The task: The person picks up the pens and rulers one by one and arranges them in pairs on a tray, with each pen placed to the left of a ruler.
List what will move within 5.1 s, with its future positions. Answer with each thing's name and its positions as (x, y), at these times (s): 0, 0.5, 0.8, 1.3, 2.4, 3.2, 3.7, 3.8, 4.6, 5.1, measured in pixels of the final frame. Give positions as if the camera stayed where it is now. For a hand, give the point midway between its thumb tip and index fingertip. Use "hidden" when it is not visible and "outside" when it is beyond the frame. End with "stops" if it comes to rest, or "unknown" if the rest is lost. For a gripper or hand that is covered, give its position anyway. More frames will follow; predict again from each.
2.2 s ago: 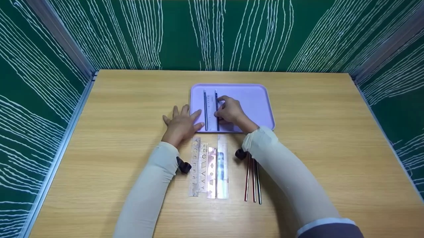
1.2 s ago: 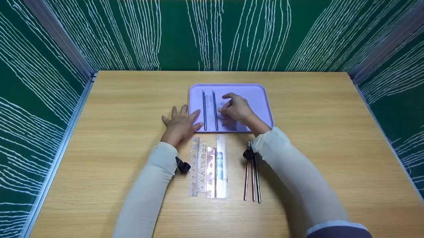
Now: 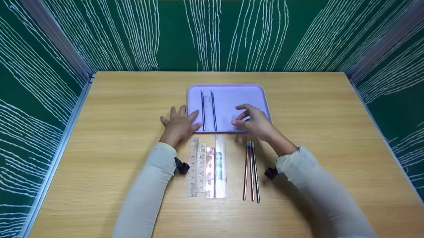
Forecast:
right hand: (242, 114) (242, 123) (240, 128) (235, 134) (230, 144) (231, 144) (232, 147) (232, 147) (235, 146) (236, 139)

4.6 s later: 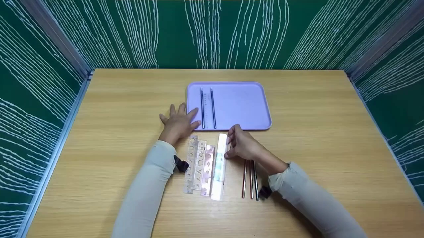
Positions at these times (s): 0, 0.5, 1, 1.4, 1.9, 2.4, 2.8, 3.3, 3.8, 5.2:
clear blue cartoon ruler: (219, 167) (220, 163) (220, 162) (222, 156) (225, 145) (224, 137) (223, 126) (221, 118) (221, 113) (221, 107)
right hand: (234, 144) (236, 137) (233, 138) (234, 137) (234, 133) (235, 128) (234, 117) (232, 109) (232, 105) (232, 99)

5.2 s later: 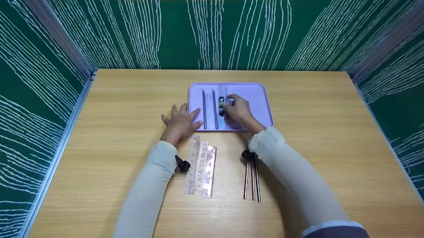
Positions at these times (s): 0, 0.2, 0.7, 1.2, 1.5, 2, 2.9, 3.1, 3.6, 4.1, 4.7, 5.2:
right hand: (234, 100) (233, 101) (231, 103) (233, 105) (237, 103) (246, 104) (260, 124) (261, 130) (263, 140) (262, 148) stops

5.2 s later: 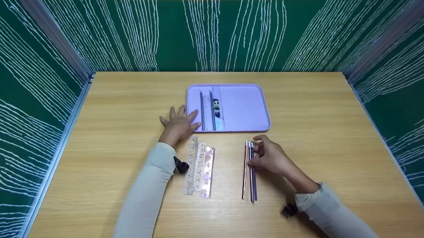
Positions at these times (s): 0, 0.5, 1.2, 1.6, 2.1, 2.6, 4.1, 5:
dark blue pencil: (254, 171) (256, 167) (253, 156) (249, 152) (243, 140) (236, 128) (227, 112) (227, 108)
right hand: (259, 150) (261, 149) (257, 142) (255, 141) (250, 129) (244, 118) (236, 103) (236, 100)

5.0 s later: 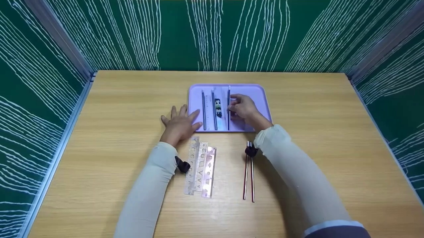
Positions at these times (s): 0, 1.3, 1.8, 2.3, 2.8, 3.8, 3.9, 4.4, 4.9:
right hand: (238, 100) (235, 104) (236, 106) (233, 119) (230, 131) (220, 153) stops

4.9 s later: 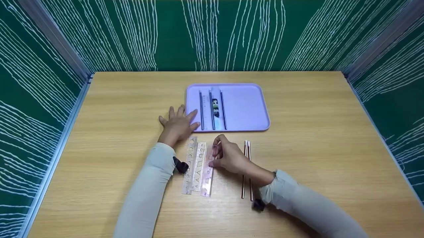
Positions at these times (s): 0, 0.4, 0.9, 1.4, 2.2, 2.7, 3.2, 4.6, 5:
pink translucent ruler: (208, 171) (210, 167) (217, 153) (221, 145) (228, 127) (231, 116) (232, 111) (229, 111) (228, 111)
right hand: (220, 154) (220, 150) (226, 137) (230, 133) (237, 118) (240, 109) (241, 103) stops

